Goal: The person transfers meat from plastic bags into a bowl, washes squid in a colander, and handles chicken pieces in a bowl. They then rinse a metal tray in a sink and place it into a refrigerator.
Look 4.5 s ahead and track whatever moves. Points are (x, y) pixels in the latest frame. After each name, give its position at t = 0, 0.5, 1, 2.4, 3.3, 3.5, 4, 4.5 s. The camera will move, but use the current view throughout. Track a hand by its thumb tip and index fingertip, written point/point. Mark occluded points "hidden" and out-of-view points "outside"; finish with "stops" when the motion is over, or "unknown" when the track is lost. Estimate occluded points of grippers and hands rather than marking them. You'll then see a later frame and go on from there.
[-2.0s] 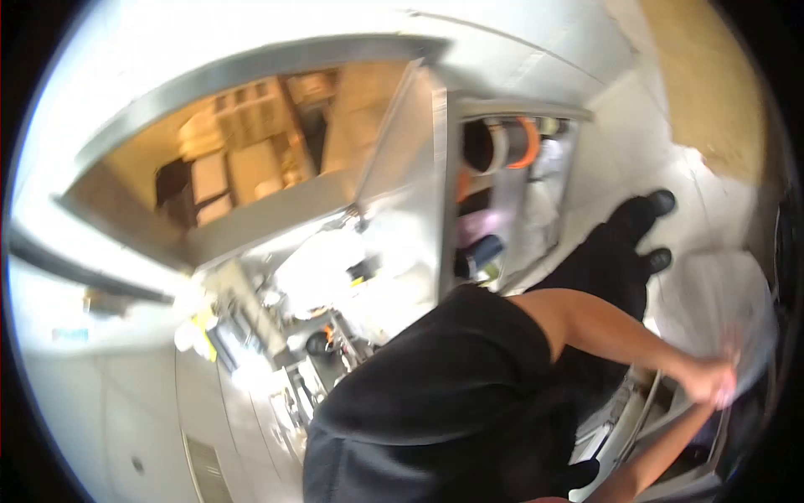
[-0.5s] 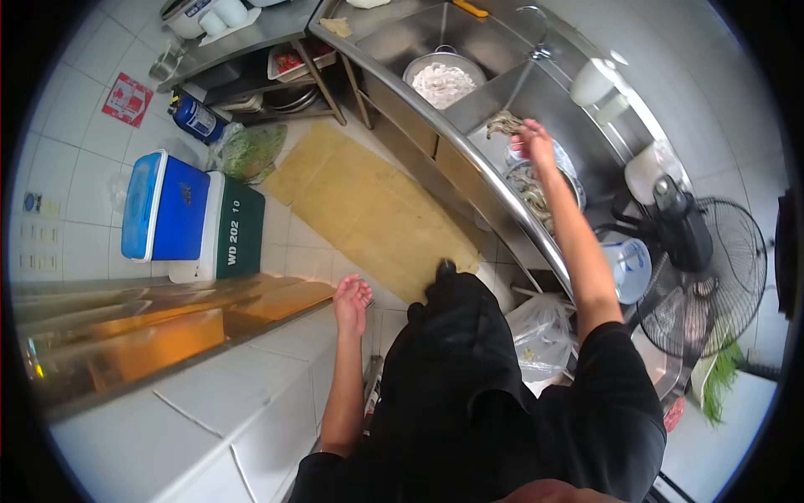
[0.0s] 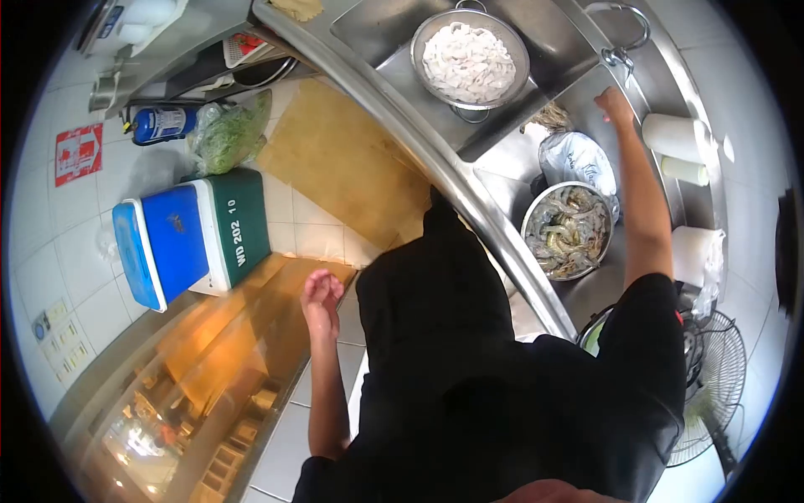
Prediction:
white squid pieces: (469, 63) (469, 63) (473, 69) (471, 44) (472, 55) (472, 56) (476, 38) (473, 54)
left hand: (325, 278)/(325, 271) (463, 40)/(468, 36) (478, 48)/(486, 40) (496, 41)/(501, 31) (484, 42)/(490, 53) (479, 61)/(488, 62) (491, 43)/(494, 34) (493, 52)/(487, 50)
right hand: (598, 97)/(606, 98) (554, 4)/(546, 3) (516, 17)/(520, 21) (498, 46)/(498, 49) (497, 55)/(510, 60) (500, 47)/(497, 48) (486, 28)/(483, 26) (484, 57)/(483, 54)

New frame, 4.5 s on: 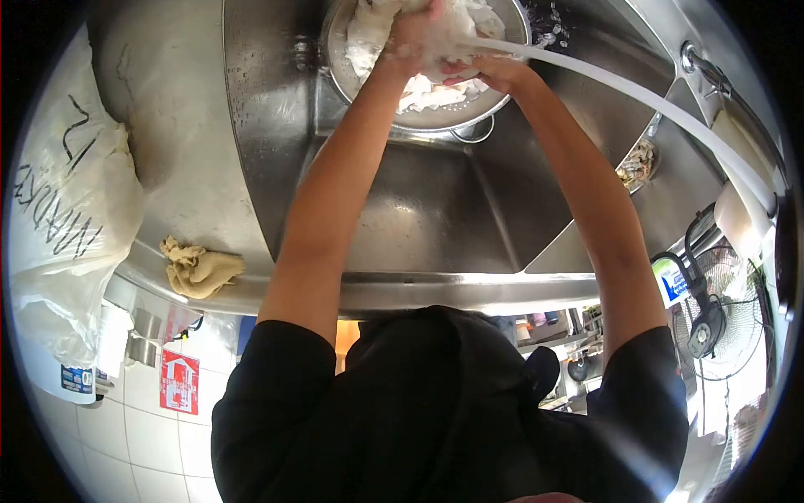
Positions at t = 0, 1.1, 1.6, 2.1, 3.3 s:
left hand: (455, 30)/(441, 25) (435, 46)/(439, 37) (504, 135)/(521, 77) (632, 357)/(652, 345) (635, 423)/(635, 423)
right hand: (452, 59)/(441, 39) (714, 116)/(709, 105) (614, 200)/(619, 191) (617, 351)/(627, 345) (602, 435)/(605, 436)

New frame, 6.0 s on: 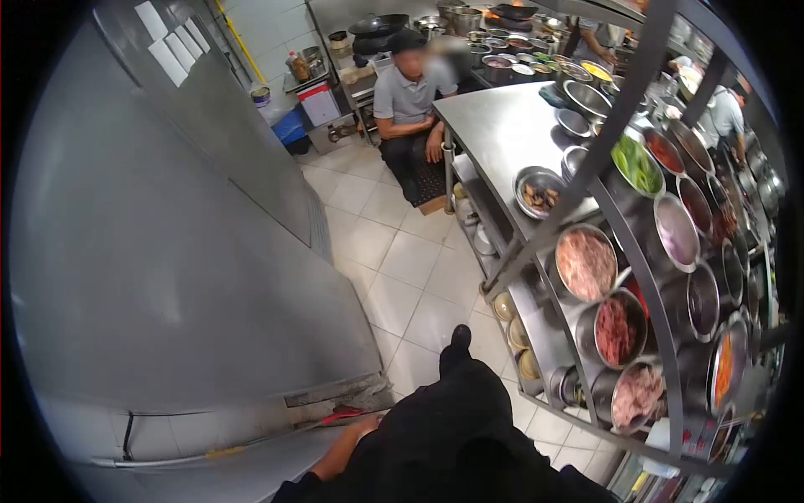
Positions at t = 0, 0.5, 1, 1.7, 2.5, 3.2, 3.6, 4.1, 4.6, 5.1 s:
left hand: (380, 431)/(381, 426) (354, 300)/(358, 294) (349, 269)/(351, 268) (338, 259)/(341, 260) (339, 270)/(340, 270) (339, 263)/(341, 263) stops
right hand: (508, 455)/(509, 452) (492, 292)/(486, 290) (473, 298)/(471, 297) (464, 263)/(466, 262) (469, 280)/(468, 277) (475, 281)/(471, 279) (468, 286)/(466, 284) (468, 205)/(470, 196) outside outside

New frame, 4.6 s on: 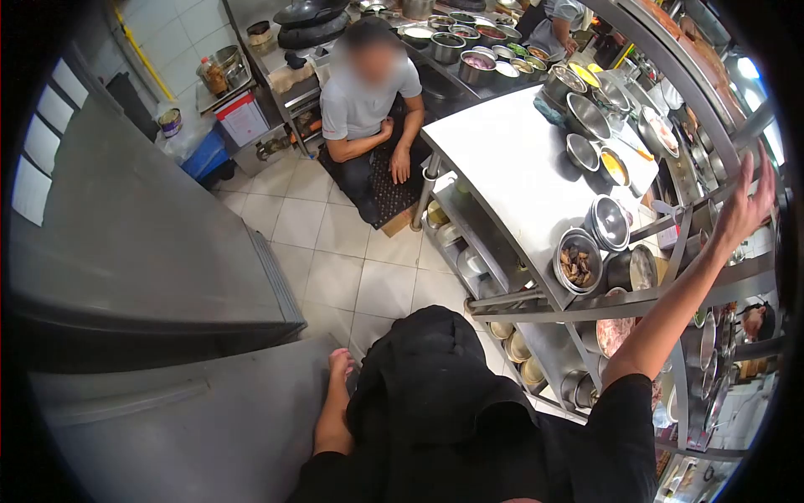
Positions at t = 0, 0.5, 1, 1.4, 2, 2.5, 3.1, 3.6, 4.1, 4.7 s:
right hand: (752, 155)/(760, 144) (726, 135)/(734, 124) (726, 136)/(735, 126) (713, 88)/(722, 77) (678, 55)/(697, 49) (666, 53)/(700, 58) (657, 51)/(691, 55) (661, 54)/(698, 45) (674, 73)/(688, 46) (688, 76)/(696, 54)

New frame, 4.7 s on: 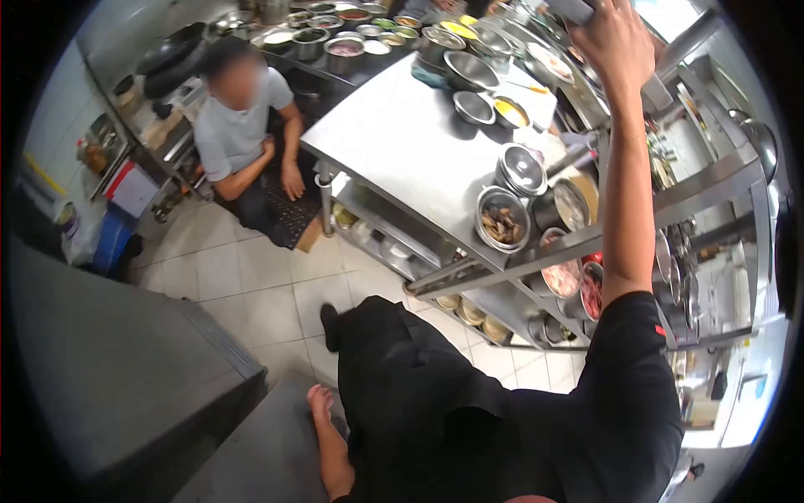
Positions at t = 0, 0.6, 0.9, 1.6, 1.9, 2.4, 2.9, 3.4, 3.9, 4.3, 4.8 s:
left hand: (322, 384)/(321, 381) (331, 363)/(330, 356) (376, 368)/(374, 371) (585, 383)/(581, 384) (643, 338)/(645, 319) (588, 392)/(582, 391) (636, 413)/(633, 412) (641, 464)/(639, 468) (640, 500)/outside outside outside
right hand: (594, 10)/outside (472, 344)/(466, 339) (554, 424)/(550, 423) (564, 463)/(560, 462) (578, 456)/(573, 455) (630, 442)/(630, 437) (586, 477)/(584, 476) (629, 493)/(628, 493) outside outside outside

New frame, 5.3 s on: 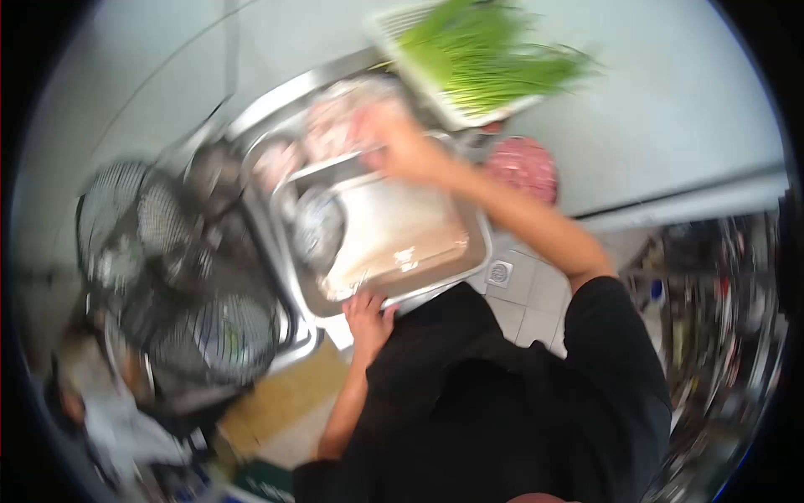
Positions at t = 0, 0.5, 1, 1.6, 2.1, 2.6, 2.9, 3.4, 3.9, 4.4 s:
left hand: (396, 303)/(385, 295) (453, 325)/(454, 319) (479, 321)/(478, 316) (571, 285)/(569, 284) (630, 221)/(630, 221) (633, 212)/(630, 213) (695, 221)/(695, 222) (651, 298)/(645, 297) (681, 351)/(680, 352) (706, 359)/(706, 360)
right hand: (371, 149)/(355, 137) (563, 335)/(564, 334) (566, 379)/(564, 378) (620, 347)/(618, 347) (628, 324)/(624, 324) (694, 284)/(692, 282) (653, 339)/(648, 339) (682, 366)/(681, 365) (710, 372)/(709, 370) (700, 399)/(699, 399)

